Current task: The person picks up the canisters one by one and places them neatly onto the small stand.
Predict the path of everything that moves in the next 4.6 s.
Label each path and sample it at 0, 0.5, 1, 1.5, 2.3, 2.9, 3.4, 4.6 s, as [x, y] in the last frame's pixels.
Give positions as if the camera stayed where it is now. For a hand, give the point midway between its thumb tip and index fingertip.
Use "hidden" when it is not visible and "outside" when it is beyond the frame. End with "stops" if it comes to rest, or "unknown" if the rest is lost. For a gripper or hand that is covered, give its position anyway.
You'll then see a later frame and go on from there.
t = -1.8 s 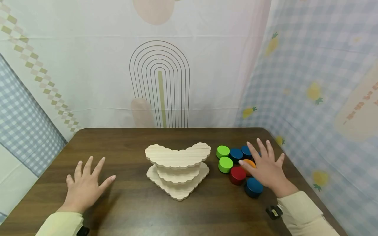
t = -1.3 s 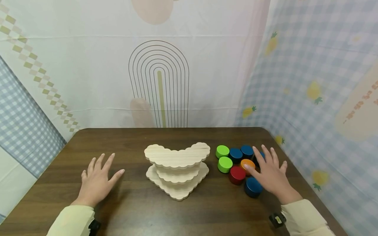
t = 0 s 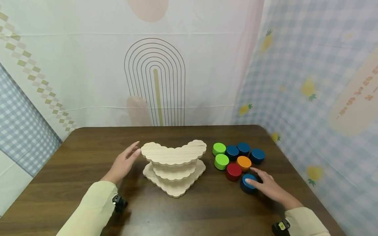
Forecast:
blue round metal canister: [249, 184] [249, 182] [250, 182] [251, 179] [236, 163] [215, 149] [195, 145] [159, 145]
right hand: [249, 173] [246, 179] [247, 182] [247, 178] [232, 162] [211, 149] [191, 145] [156, 145]

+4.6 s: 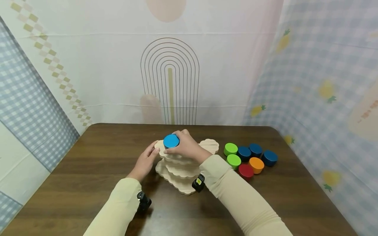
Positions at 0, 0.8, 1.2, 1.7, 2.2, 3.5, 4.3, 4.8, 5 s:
right hand: [169, 143] [165, 142] [177, 142] [204, 148] [225, 154] [244, 167] [243, 169] stops

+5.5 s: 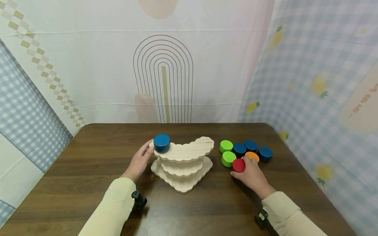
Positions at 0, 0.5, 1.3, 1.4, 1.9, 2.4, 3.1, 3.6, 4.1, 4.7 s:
red round metal canister: [239, 166] [233, 160] [219, 148] [216, 147] [201, 144] [190, 142] [183, 144] stops
right hand: [238, 167] [232, 159] [217, 147] [214, 146] [199, 144] [189, 143] [181, 147] [179, 147] [181, 144] [196, 146]

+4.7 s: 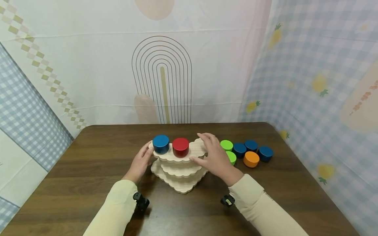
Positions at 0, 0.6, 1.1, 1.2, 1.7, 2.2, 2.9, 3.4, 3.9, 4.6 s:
orange round metal canister: [251, 159] [251, 159] [251, 159] [251, 159] [251, 159] [250, 156] [250, 156] [251, 156] [248, 151] [231, 143]
right hand: [195, 146] [221, 145] [237, 149] [238, 150] [246, 151] [249, 152] [249, 156] [250, 156] [247, 151] [229, 142]

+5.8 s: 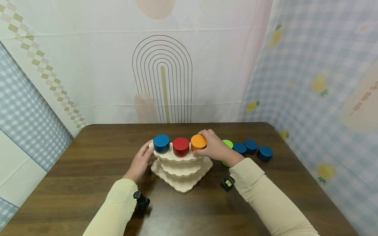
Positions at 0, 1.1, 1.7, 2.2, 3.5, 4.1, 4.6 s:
lime green round metal canister: [226, 164] [226, 164] [226, 164] [226, 164] [229, 158] stops
right hand: [197, 144] [193, 143] [203, 145] [216, 148] [230, 154] [229, 157] [228, 157]

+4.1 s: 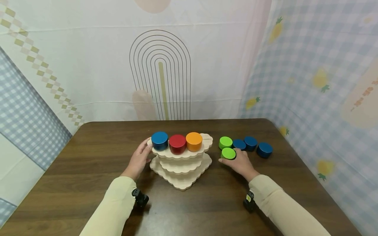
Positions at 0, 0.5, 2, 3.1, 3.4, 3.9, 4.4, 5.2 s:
lime green round metal canister: [228, 155] [228, 154] [224, 138] [209, 136] stops
right hand: [228, 154] [227, 154] [221, 138] [206, 137] [206, 137] [205, 136] [208, 135] [230, 139]

